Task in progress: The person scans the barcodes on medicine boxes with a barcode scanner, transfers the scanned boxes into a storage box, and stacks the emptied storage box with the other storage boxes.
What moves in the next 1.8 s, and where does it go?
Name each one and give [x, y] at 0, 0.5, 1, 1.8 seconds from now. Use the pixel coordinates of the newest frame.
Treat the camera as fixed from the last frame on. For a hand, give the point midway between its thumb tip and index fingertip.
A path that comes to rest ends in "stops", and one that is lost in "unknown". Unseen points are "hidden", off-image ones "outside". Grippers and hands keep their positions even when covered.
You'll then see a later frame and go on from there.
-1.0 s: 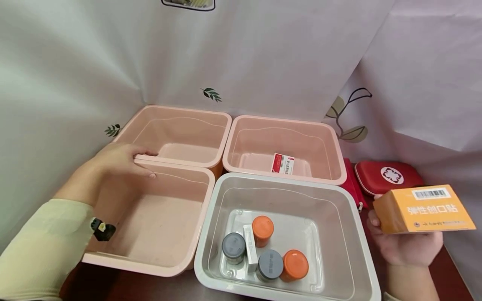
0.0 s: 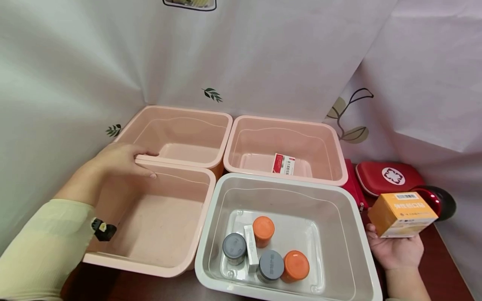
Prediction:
orange and white bandage box: [401, 214] [395, 194] [373, 163] [327, 140]
right hand: [403, 209] [407, 197] [388, 171] [342, 147]

